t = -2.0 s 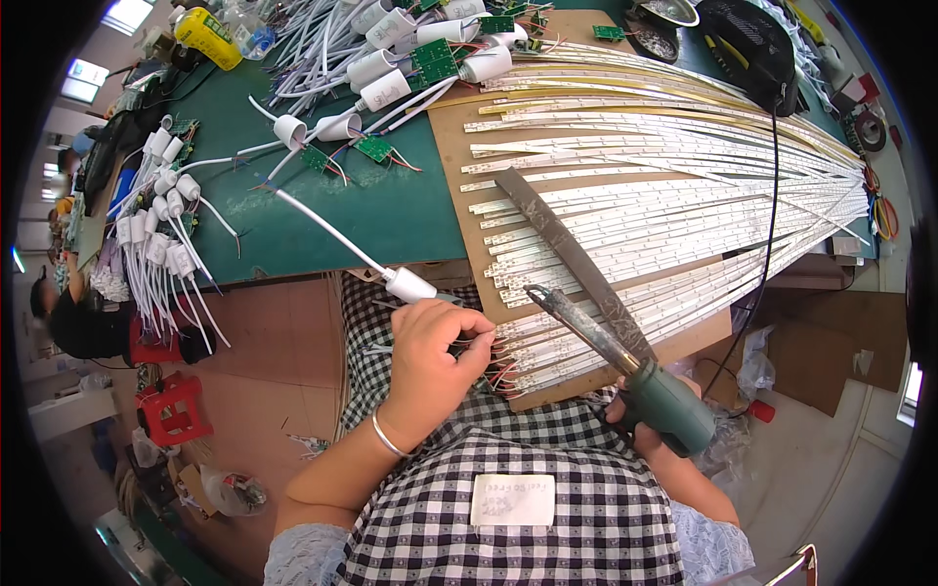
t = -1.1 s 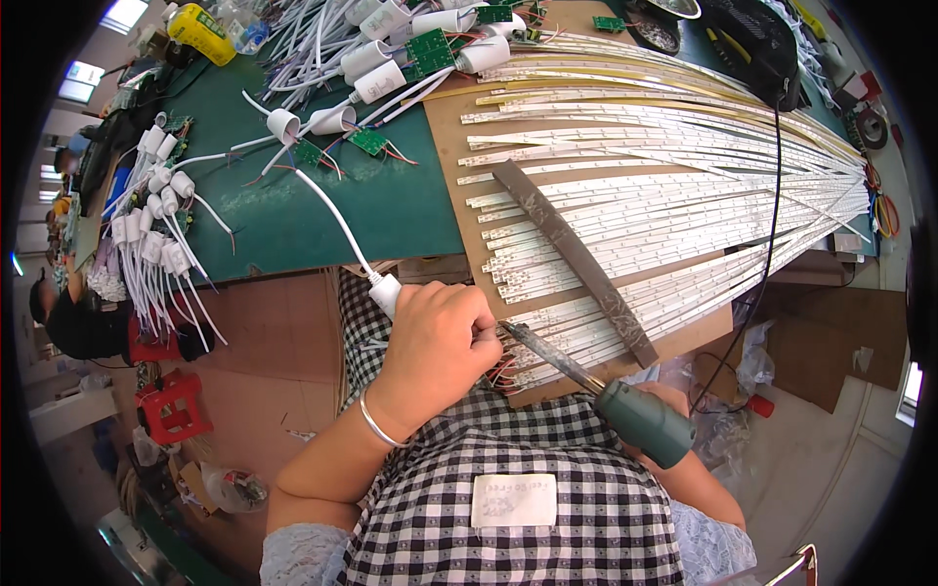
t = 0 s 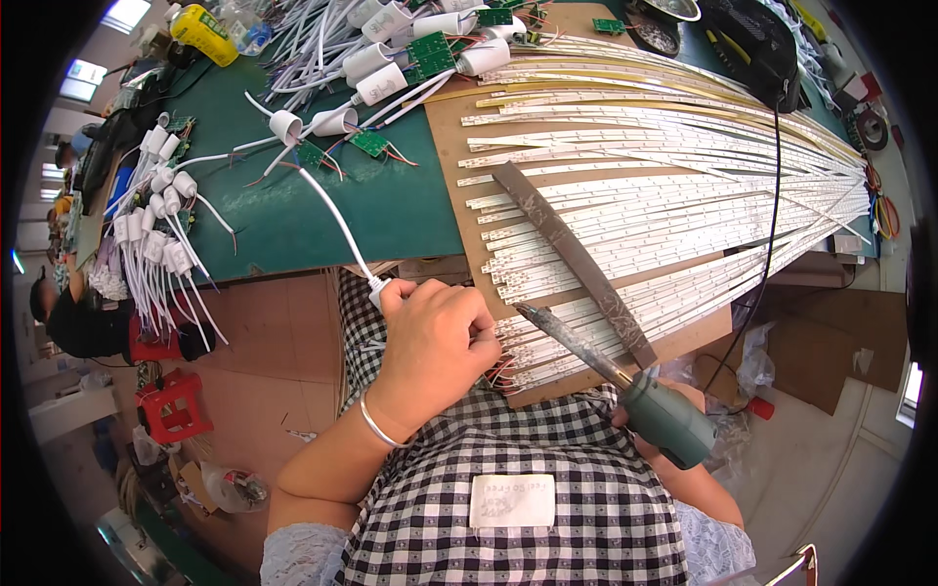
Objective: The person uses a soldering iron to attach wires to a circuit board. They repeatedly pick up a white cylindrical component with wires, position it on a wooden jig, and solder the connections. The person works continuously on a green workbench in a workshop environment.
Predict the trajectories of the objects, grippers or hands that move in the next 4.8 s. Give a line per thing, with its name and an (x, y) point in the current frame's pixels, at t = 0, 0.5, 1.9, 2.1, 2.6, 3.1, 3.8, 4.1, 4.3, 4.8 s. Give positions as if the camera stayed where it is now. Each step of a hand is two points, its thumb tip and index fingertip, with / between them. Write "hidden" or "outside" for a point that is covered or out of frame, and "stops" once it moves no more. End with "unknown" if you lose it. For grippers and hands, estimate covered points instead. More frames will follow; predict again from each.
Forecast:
green-handled soldering iron: (636, 391) (633, 387) (640, 380) (648, 374) (659, 369) (656, 371) (640, 383) (630, 390) (620, 391) (614, 389)
white cylindrical component with cable and circuit board: (383, 296) (396, 315) hidden hidden (432, 305) (432, 305) hidden hidden hidden hidden
white cylindrical component with cable and circuit board: (286, 126) (286, 126) (286, 126) (286, 126) (286, 126) (282, 131) (372, 264) (383, 274) stops
left hand: (483, 332)/(477, 332) (486, 332)/(477, 330) (487, 332)/(481, 326) (484, 329)/(481, 327) (373, 231)/(374, 208) (344, 173)/(344, 168) (475, 319)/(488, 309) (485, 325)/(495, 315) stops
right hand: (625, 435)/(621, 396) (627, 423)/(623, 401) (639, 419)/(628, 400) (646, 416)/(631, 395) (659, 419)/(642, 388) (655, 421)/(636, 392) (629, 426)/(629, 403) (620, 442)/(631, 396) (626, 424)/(619, 403) (623, 428)/(616, 404)

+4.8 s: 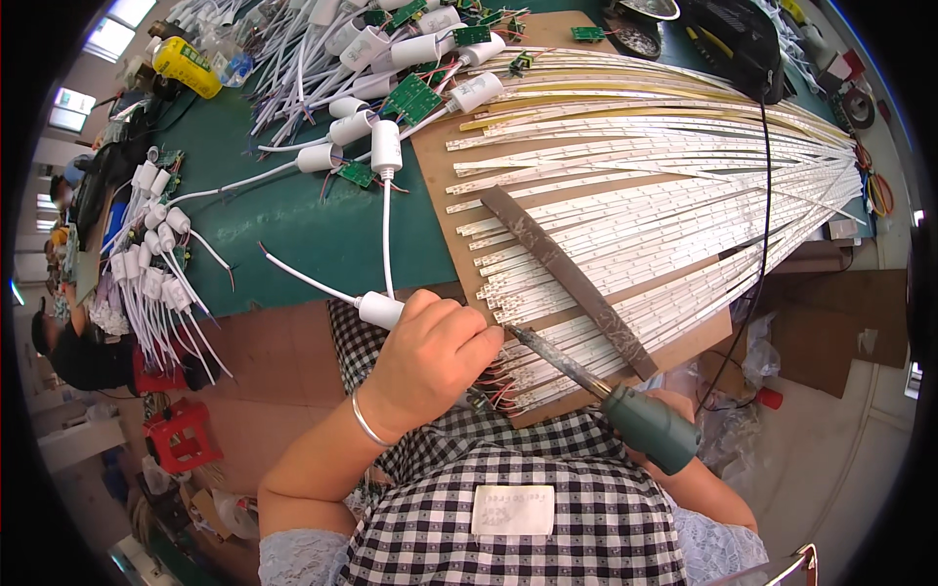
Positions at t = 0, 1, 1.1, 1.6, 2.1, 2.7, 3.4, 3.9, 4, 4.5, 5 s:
green-handled soldering iron: (616, 400) (639, 398) (640, 398) (637, 399) (622, 399) (618, 400) (636, 400) (638, 396) (638, 396) (634, 399) (625, 403)
white cylindrical component with cable and circuit board: (381, 309) (378, 313) (378, 312) (377, 319) (382, 327) stops
right hand: (627, 438)/(618, 414) (629, 439)/(625, 398) (630, 437)/(625, 398) (630, 440)/(626, 405) (631, 438)/(620, 406) (634, 442)/(619, 412) (625, 457)/(625, 401) (629, 443)/(624, 400) (630, 441)/(625, 401) (629, 444)/(626, 409) (625, 447)/(626, 411)

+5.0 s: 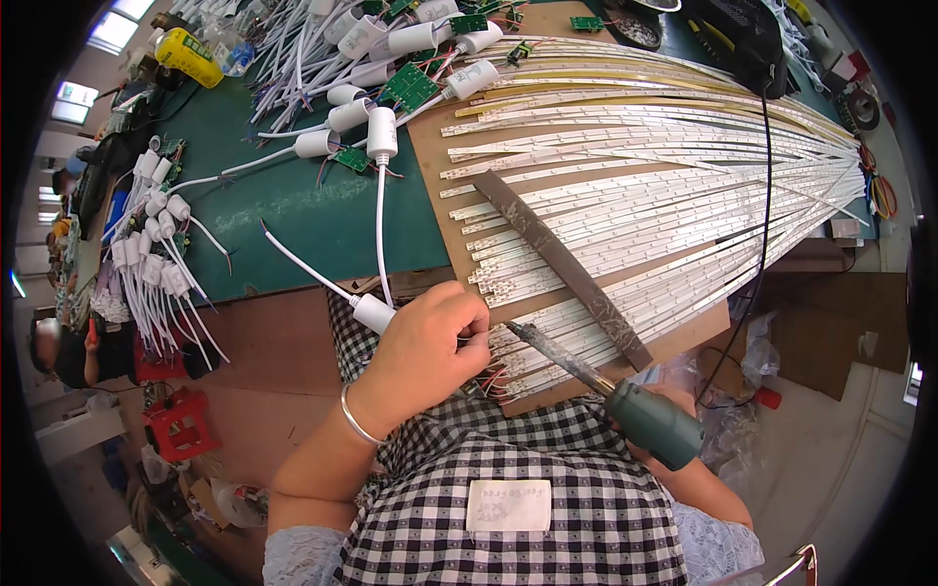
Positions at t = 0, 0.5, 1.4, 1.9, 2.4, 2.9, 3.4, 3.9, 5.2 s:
green-handled soldering iron: (620, 396) (623, 395) (644, 394) (617, 395) (649, 380) (655, 369) (660, 373) (660, 364) (662, 364)
white cylindrical component with cable and circuit board: (374, 314) (373, 315) (373, 314) (372, 315) (373, 315) (372, 315) (362, 309) (380, 362) (402, 337)
white cylindrical component with cable and circuit board: (381, 133) (381, 133) (381, 133) (381, 133) (381, 133) (381, 133) (381, 133) (381, 133) (388, 161)
left hand: (477, 339)/(473, 331) (480, 337)/(476, 329) (482, 339)/(478, 332) (482, 337)/(477, 331) (481, 338)/(477, 333) (483, 332)/(477, 329) (465, 320)/(455, 316) (387, 317)/(360, 317) (427, 161)/(420, 140)
right hand: (619, 440)/(621, 404) (619, 441)/(620, 403) (624, 440)/(624, 401) (611, 446)/(617, 390) (635, 425)/(632, 394) (657, 423)/(637, 391) (654, 431)/(645, 380) (655, 429)/(644, 366) (659, 426)/(642, 365)

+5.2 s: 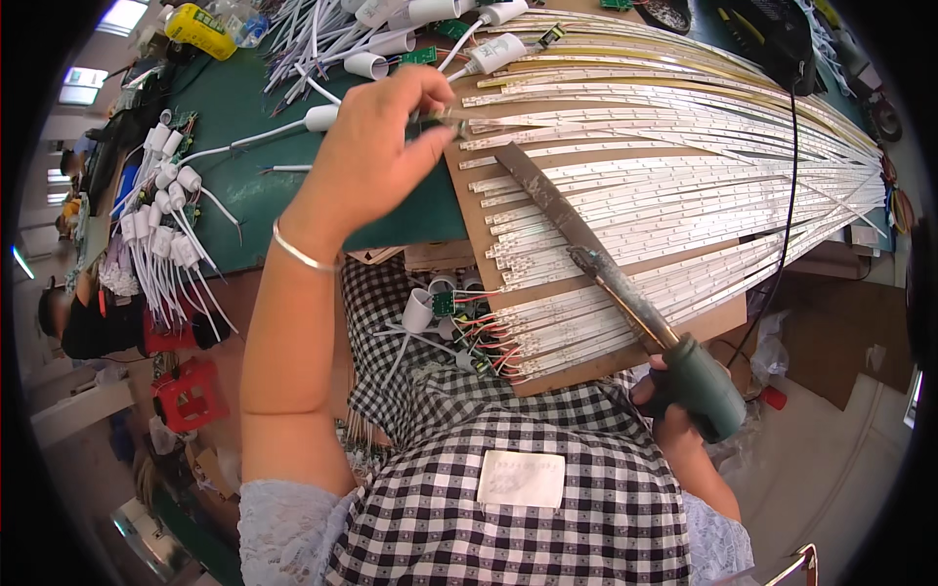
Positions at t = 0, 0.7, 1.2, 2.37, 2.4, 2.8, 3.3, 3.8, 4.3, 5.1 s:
green-handled soldering iron: (679, 353) (665, 351) (661, 355) (662, 351) (662, 352) (664, 345) (666, 343) (664, 344) (651, 362) (632, 369)
white cylindrical component with cable and circuit board: (409, 129) (371, 234) (384, 251) (393, 265) (393, 265) (399, 266) (404, 266) hidden hidden hidden
left hand: (450, 131)/(443, 109) (459, 285)/(468, 269) (487, 308)/(503, 294) (492, 280)/(496, 275) (494, 278)/(498, 274) (497, 293)/(498, 283) (500, 335)/(481, 308) (496, 304)/(493, 288) (490, 290)/(494, 287) (491, 293)/(495, 290)
right hand: (672, 416)/(657, 352) (657, 402)/(648, 369) (655, 406)/(644, 376) (658, 410)/(645, 356) (659, 410)/(645, 356) (660, 403)/(646, 358) (659, 400)/(645, 354) (659, 401)/(643, 352) (644, 404)/(633, 376) (621, 416)/(630, 381)

